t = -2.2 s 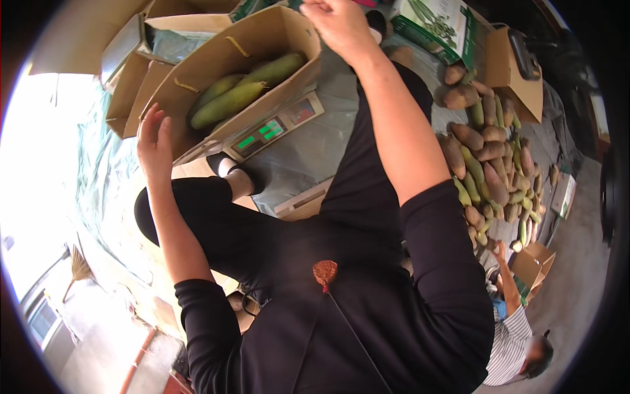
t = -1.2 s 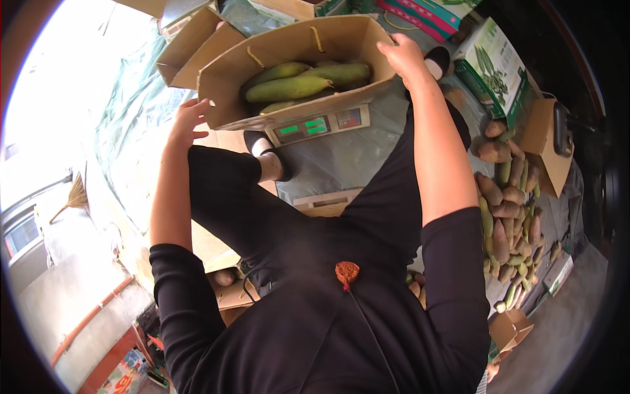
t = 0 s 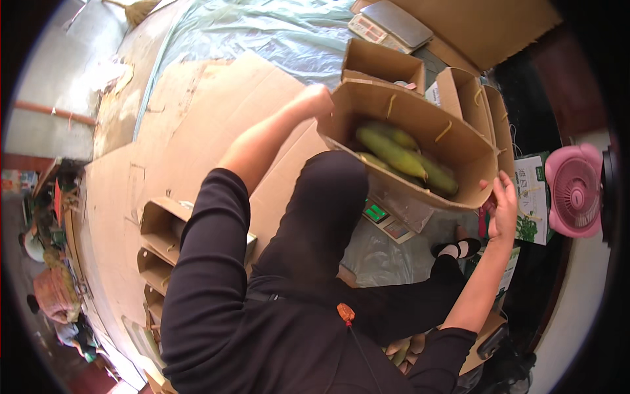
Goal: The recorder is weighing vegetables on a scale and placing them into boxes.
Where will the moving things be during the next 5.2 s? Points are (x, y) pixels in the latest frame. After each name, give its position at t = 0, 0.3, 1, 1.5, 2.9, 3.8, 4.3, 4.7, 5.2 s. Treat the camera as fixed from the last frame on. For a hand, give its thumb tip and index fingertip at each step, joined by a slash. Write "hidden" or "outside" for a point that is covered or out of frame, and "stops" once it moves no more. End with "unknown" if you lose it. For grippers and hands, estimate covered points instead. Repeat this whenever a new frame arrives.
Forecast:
cardboard gift box of green radishes: (406, 146) (339, 105) (205, 200) (201, 194) (161, 164) stops
plump brown sweet potato: (441, 320) (441, 320) (441, 320) (441, 320) (441, 320) (436, 321) (391, 324) (385, 322) (385, 322)
slender reddish-brown sweet potato: (453, 308) (453, 308) (453, 308) (453, 308) (453, 308) (453, 308) (453, 308) (455, 307) (435, 309)
left hand: (331, 112)/(325, 111) (249, 95)/(254, 92) (159, 181)/(156, 179) (155, 180)/(151, 180) (404, 197)/(414, 194) (380, 182)/(387, 181) (377, 177)/(384, 176) (373, 172)/(380, 172) (380, 178)/(386, 177)
right hand: (497, 178)/(497, 171) (433, 113)/(438, 108) (234, 215)/(248, 207) (284, 139)/(285, 128) (428, 304)/(428, 304) (433, 315)/(427, 333) (387, 320)/(401, 325) (448, 300)/(446, 310) (423, 308)/(422, 312)

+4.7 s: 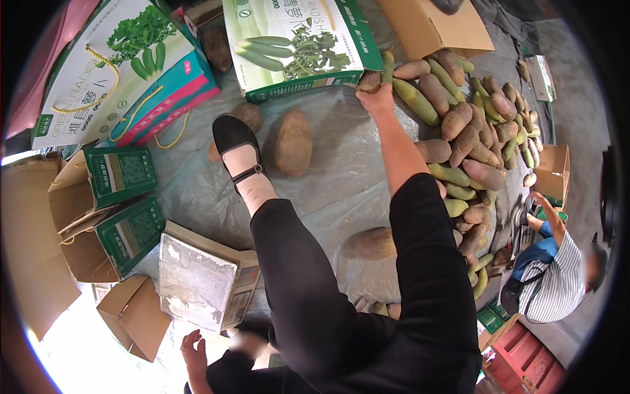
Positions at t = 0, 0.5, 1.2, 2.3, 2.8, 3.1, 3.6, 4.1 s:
green and white gift box with lid flap: (298, 44) (298, 44) (296, 34) (388, 303) hidden (149, 382) outside outside
slender reddish-brown sweet potato: (369, 83) (372, 140) (391, 227) stops
left hand: (202, 343)/(198, 332) (203, 343)/(199, 332) (205, 341)/(202, 332) (203, 352)/(197, 344) (173, 362)/(165, 355) (157, 385)/(152, 377) (173, 378)/(168, 370) (265, 393)/(223, 385)
right hand: (356, 93)/(377, 87) (371, 152)/(381, 140) (357, 70)/(362, 74) (485, 127)/(505, 130) unknown

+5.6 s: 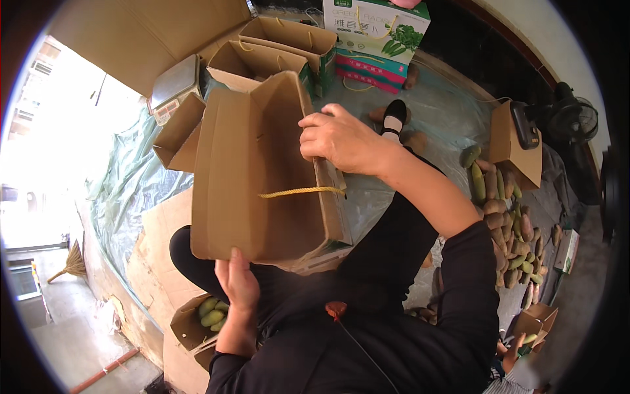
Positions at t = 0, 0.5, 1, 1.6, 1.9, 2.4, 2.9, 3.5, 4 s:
green and white gift box with lid flap: (268, 172) (267, 131) (261, 139) (275, 129) (278, 133) (268, 129) (278, 129) (273, 134) (256, 137)
plump brown sweet potato: (424, 252) (424, 252) (424, 252) (424, 252) (424, 252) (413, 247) (409, 249) (436, 194) (287, 126)
left hand: (230, 249)/(235, 234) (181, 158)/(169, 148) (228, 162)/(227, 160) (257, 185)/(259, 166) (259, 171)/(248, 133) (247, 162)/(221, 127) (263, 170)/(236, 133) (265, 184)/(271, 169) (261, 187)/(269, 179)
right hand: (322, 150)/(317, 156) (284, 159)/(276, 161) (270, 175)/(262, 178) (284, 159)/(280, 154) (438, 149)/(438, 140) (417, 257)/(425, 241) (406, 266)/(419, 244) (430, 209)/(451, 187) (311, 146)/(290, 104)

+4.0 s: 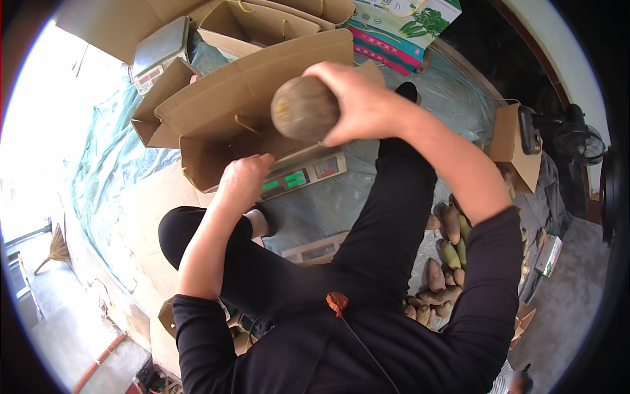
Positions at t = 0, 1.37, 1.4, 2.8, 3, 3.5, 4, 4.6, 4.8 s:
green and white gift box with lid flap: (256, 113) (287, 116) (285, 115) (261, 115) (275, 112) (274, 115) (286, 117) (283, 126) (279, 122)
plump brown sweet potato: (305, 108) (267, 149) stops
slender reddish-brown sweet potato: (432, 223) (432, 223) (432, 223) (389, 93) (293, 120) (310, 129) (319, 135) stops
left hand: (260, 174)/(269, 164) (258, 175)/(264, 163) (257, 175)/(261, 163) (268, 179)/(271, 168) (267, 179)/(267, 168) (261, 178)/(266, 167) (264, 180)/(267, 169) (267, 192)/(266, 172) (269, 193)/(266, 171)
right hand: (331, 135)/(309, 79) (437, 192)/(438, 179) (434, 203)/(435, 189) (375, 128)/(382, 58) (302, 145)/(295, 106) (288, 136)/(289, 126) (416, 89)/(416, 79) (417, 133)/(432, 144) (412, 126)/(432, 140)

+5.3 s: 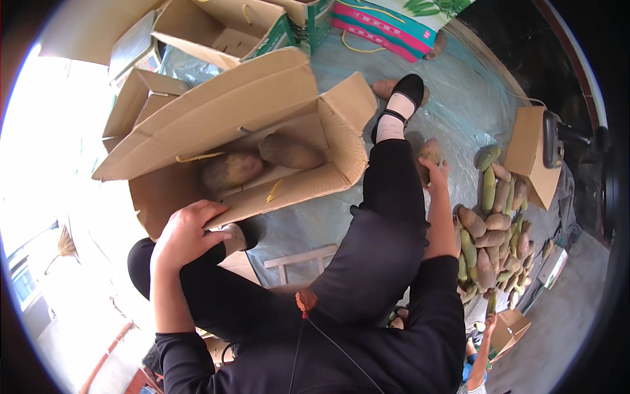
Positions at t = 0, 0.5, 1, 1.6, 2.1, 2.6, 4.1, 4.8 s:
green and white gift box with lid flap: (246, 148) (230, 149) (229, 145) (227, 143) (234, 137) (221, 144) (240, 128) (228, 149)
large brown sweet potato: (428, 160) (489, 151) (235, 176) (266, 152) (286, 148) stops
oblong brown sweet potato: (456, 241) (456, 241) (456, 241) (456, 241) (456, 241) (456, 241) (434, 235) (474, 184)
left hand: (226, 237)/(223, 209) (219, 223)/(227, 207) (227, 220)/(231, 206) (221, 221)/(230, 204) (224, 220)/(227, 204) (211, 212)/(209, 204) (219, 217)/(219, 205) (207, 232)/(207, 213)
right hand: (421, 159)/(444, 161) (474, 181)/(529, 101) (285, 182)/(253, 130) (298, 158)/(277, 124) (273, 148)/(263, 144) (299, 126)/(292, 69) (430, 247)/(443, 229) (441, 210)/(515, 122)

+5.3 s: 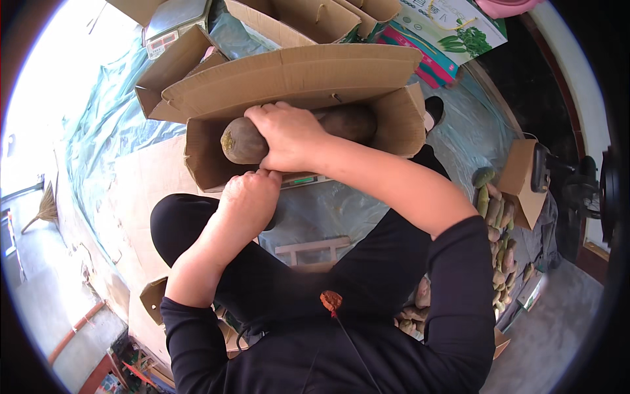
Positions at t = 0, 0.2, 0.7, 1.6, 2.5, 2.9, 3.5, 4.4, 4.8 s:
green and white gift box with lid flap: (295, 113) (301, 115) (308, 107) (283, 111) (306, 109) (304, 111) (295, 114) (297, 120) (302, 129)
oblong brown sweet potato: (246, 141) (238, 136) (247, 137) (259, 139) stops
tapered brown sweet potato: (468, 232) (468, 232) (468, 232) (464, 228) (456, 226) (476, 184) (318, 125) (302, 138) (302, 138)
left hand: (270, 192)/(267, 184) (269, 190)/(272, 185) (261, 183)/(261, 178) (241, 177)/(238, 172) (264, 182)/(265, 171) (274, 183)/(272, 175) (273, 182)/(269, 178) (275, 182)/(272, 171) (279, 182)/(277, 162)
right hand: (266, 159)/(254, 119) (257, 159)/(258, 128) (250, 142)/(253, 128) (464, 232)/(469, 226) (456, 237)/(464, 228) (467, 196)/(483, 179) (340, 146)/(338, 100) (417, 106)/(416, 89) (452, 198)/(452, 195)

